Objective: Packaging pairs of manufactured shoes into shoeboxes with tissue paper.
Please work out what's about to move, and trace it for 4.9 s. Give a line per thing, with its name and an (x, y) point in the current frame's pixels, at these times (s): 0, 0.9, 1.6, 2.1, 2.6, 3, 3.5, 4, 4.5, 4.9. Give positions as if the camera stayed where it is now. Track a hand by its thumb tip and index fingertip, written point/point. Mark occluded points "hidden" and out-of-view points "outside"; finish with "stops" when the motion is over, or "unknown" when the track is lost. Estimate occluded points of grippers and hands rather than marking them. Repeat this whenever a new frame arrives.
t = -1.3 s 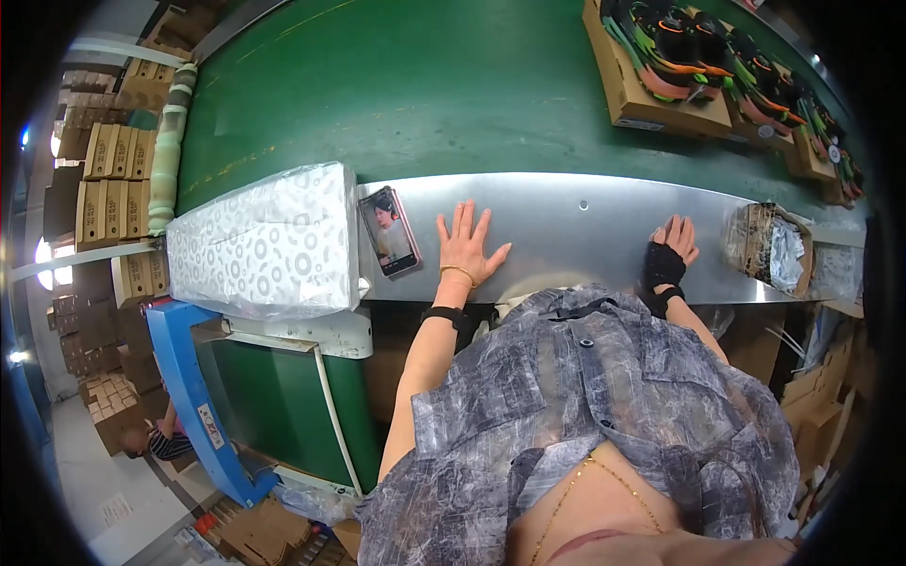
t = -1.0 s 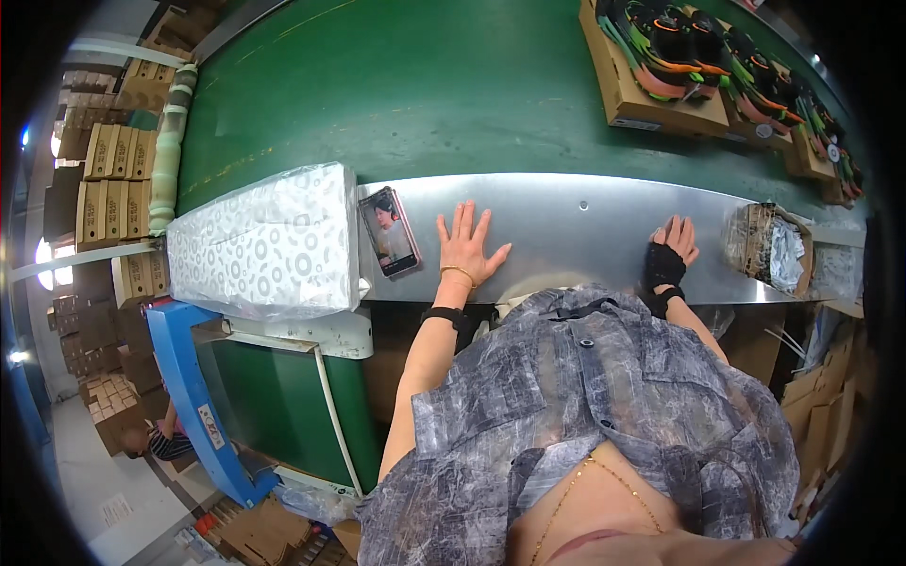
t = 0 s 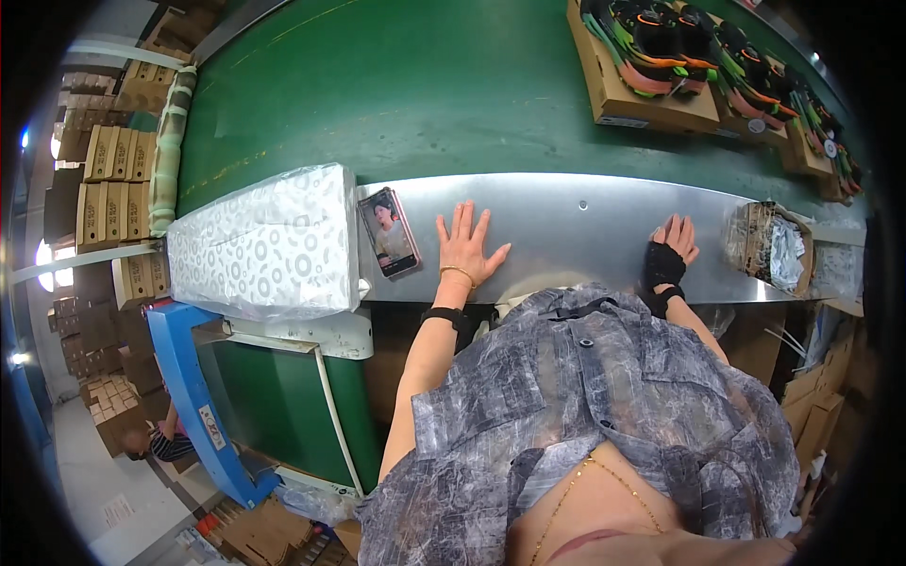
brown 361° kids shoebox: (633, 67) (633, 67) (633, 67) (633, 67) (617, 52) (689, 93) (677, 70) (547, 88) (536, 90) (536, 90)
black, green and orange sneaker: (626, 44) (626, 44) (607, 34) (600, 219) (621, 260) stops
black, green and orange sneaker: (677, 42) (677, 42) (650, 21) (608, 158) (644, 208) stops
small white desiccant packet: hidden hidden hidden hidden hidden hidden hidden hidden (802, 208) (624, 70)
bunch of white desiccant packets: hidden hidden hidden hidden hidden hidden hidden hidden (801, 214) (631, 78)
left hand: (505, 248)/(487, 212) (497, 250)/(479, 215) (505, 248)/(486, 213) (504, 245)/(485, 212) (558, 63)/(529, 41) (661, 102)/(628, 61) (574, 95)/(568, 79) (430, 147)/(416, 130) (334, 229)/(323, 222) (307, 246)/(295, 242)
right hand: (663, 230)/(677, 217) (657, 233)/(671, 221) (650, 33)/(655, 35) (673, 218)/(671, 207) (667, 293)/(670, 278) (706, 177)/(713, 148) (730, 127)/(754, 107) (753, 250)/(759, 242) (805, 223)/(802, 219) (643, 80)/(638, 74)

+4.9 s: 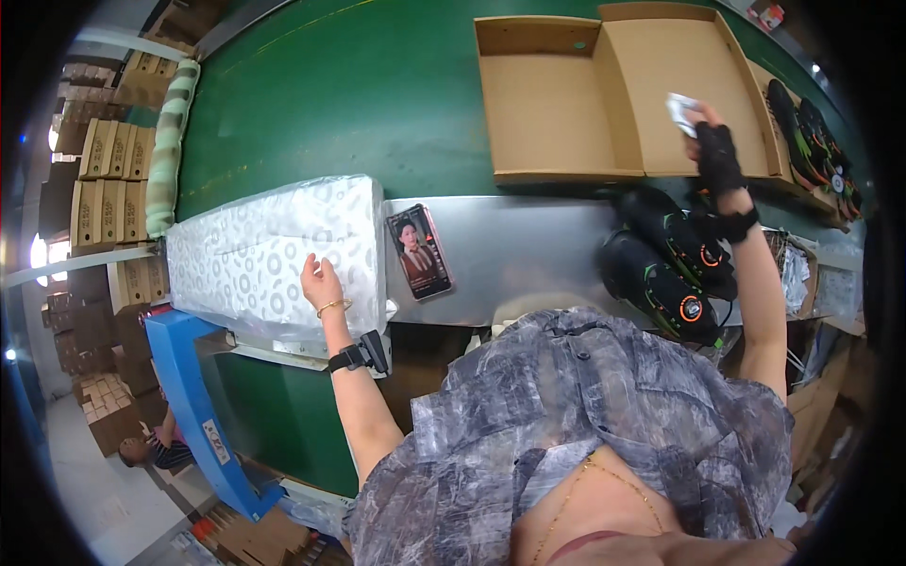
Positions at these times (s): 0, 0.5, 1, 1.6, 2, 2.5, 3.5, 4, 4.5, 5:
black, green and orange sneaker: (658, 290) (658, 290) (658, 290) (658, 290) (658, 290) (658, 290) (644, 269) (562, 73) (516, 169) hidden
white patterned tissue paper sheet: hidden (281, 252) (281, 237) (615, 54) (658, 66) (610, 69) (571, 56) (558, 63) (543, 31) (566, 51)
small white desiccant packet: (681, 108) (560, 125) (560, 125) (560, 125) (560, 125) (560, 125) hidden hidden hidden hidden
bunch of white desiccant packets: (685, 116) (578, 189) (547, 263) stops
left hand: (327, 259)/(312, 253) (348, 265)/(323, 254) (228, 247)/(233, 244) (541, 106)/(513, 54) (433, 121)/(384, 111) (422, 133)/(420, 133) (461, 165)/(452, 171) (414, 164)/(415, 162) (529, 64)/(535, 76) (549, 125)/(520, 112)
right hand: (693, 117)/(687, 109) (577, 173)/(573, 175) (545, 249)/(526, 202) (712, 80)/(709, 69) (797, 150)/(800, 149) (791, 228)/(785, 233) (711, 292)/(705, 277) (607, 81)/(603, 91) (527, 133)/(521, 123) (734, 186)/(749, 179)

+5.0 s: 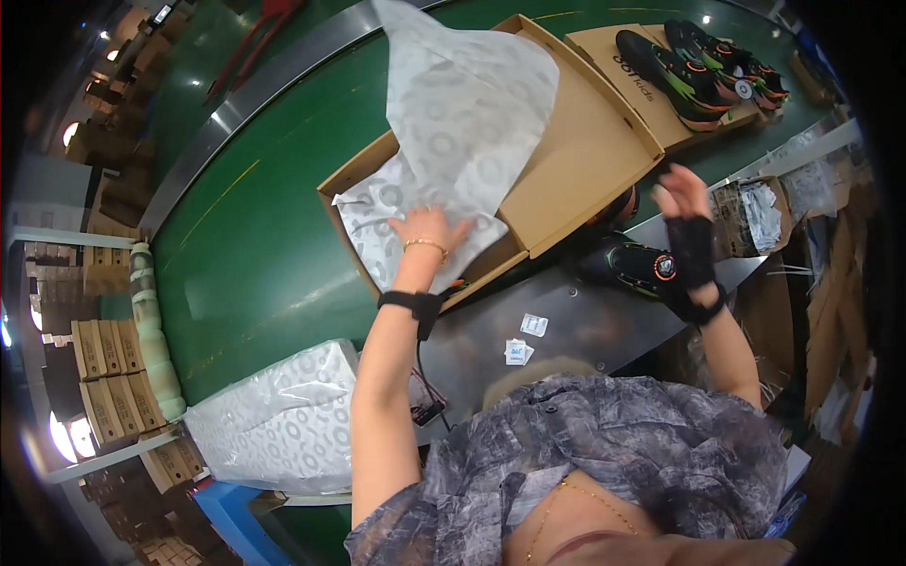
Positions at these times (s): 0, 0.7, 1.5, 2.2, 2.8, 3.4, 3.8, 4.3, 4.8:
brown 361° kids shoebox: (467, 205) (467, 205) (467, 205) (390, 234) (346, 294) (338, 539) (338, 539) hidden hidden
black, green and orange sneaker: (637, 269) (577, 341) (412, 206) hidden hidden hidden hidden hidden hidden
black, green and orange sneaker: (617, 209) (617, 209) (617, 209) (617, 209) (617, 209) (617, 209) (617, 209) (560, 167) (573, 170)
white patterned tissue paper sheet: (446, 156) (452, 182) (452, 182) hidden hidden hidden hidden hidden hidden
bunch of white desiccant packets: (518, 352) (518, 352) (518, 352) (518, 352) (518, 352) (599, 285) (664, 240) (667, 255) (667, 255)
small white desiccant packet: (534, 325) (534, 325) (534, 325) (534, 325) (534, 325) (597, 280) (556, 311) (489, 356) (466, 373)
left hand: (468, 221)/(439, 218) (521, 384)/(492, 309) (423, 206)/(460, 221) (382, 287)/(381, 291) (312, 386)/(323, 357) (340, 490)/(347, 467) (447, 370)/(447, 355) (483, 342)/(489, 339) (459, 362)/(464, 360)
right hand: (660, 192)/(673, 171) (595, 343)/(581, 310) (545, 283)/(541, 255) (496, 247)/(463, 237) (511, 262)/(495, 224) (606, 286)/(602, 278) (641, 247)/(640, 246) (516, 220)/(518, 183) (584, 176)/(588, 166)

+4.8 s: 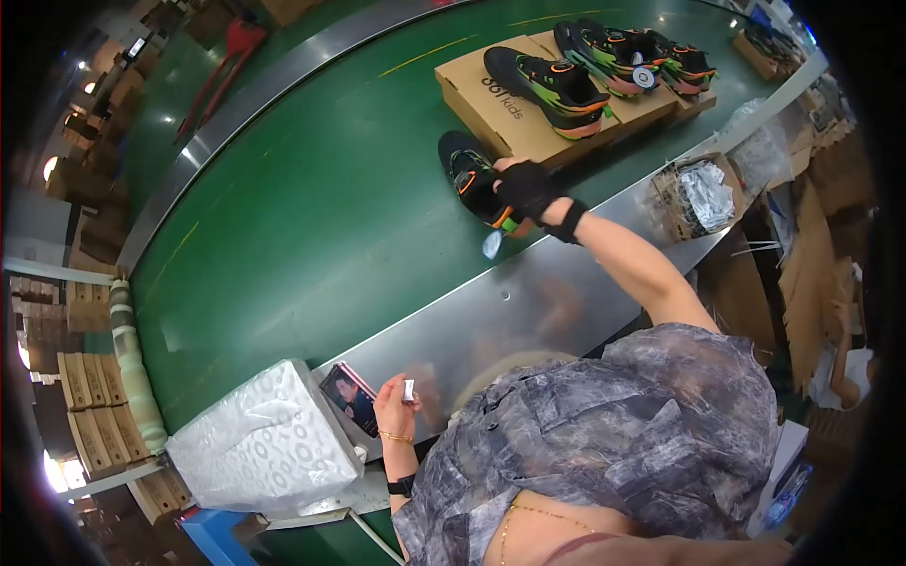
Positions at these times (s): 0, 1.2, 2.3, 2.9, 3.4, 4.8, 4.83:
brown 361° kids shoebox: (520, 110) (520, 110) (449, 148) (456, 190) (418, 246) stops
black, green and orange sneaker: (481, 181) (422, 353) (432, 363) stops
black, green and orange sneaker: (546, 91) (524, 95) (504, 309) stops
white patterned tissue paper sheet: hidden hidden hidden hidden (261, 441) (381, 169) (401, 142)
small white desiccant packet: (409, 389) hidden hidden (370, 284) stops
left hand: (398, 378)/(404, 376) (426, 363)/(406, 352) (400, 272)/(391, 265) (378, 305)/(359, 288) (301, 440)/(282, 444) (374, 285)/(334, 250) (375, 280)/(337, 250)
right hand: (496, 185)/(501, 175) (554, 124)/(558, 116) (498, 203)/(482, 158) (629, 168)/(613, 176) (503, 327)/(485, 303) (562, 77)/(566, 73) (585, 78)/(589, 76)

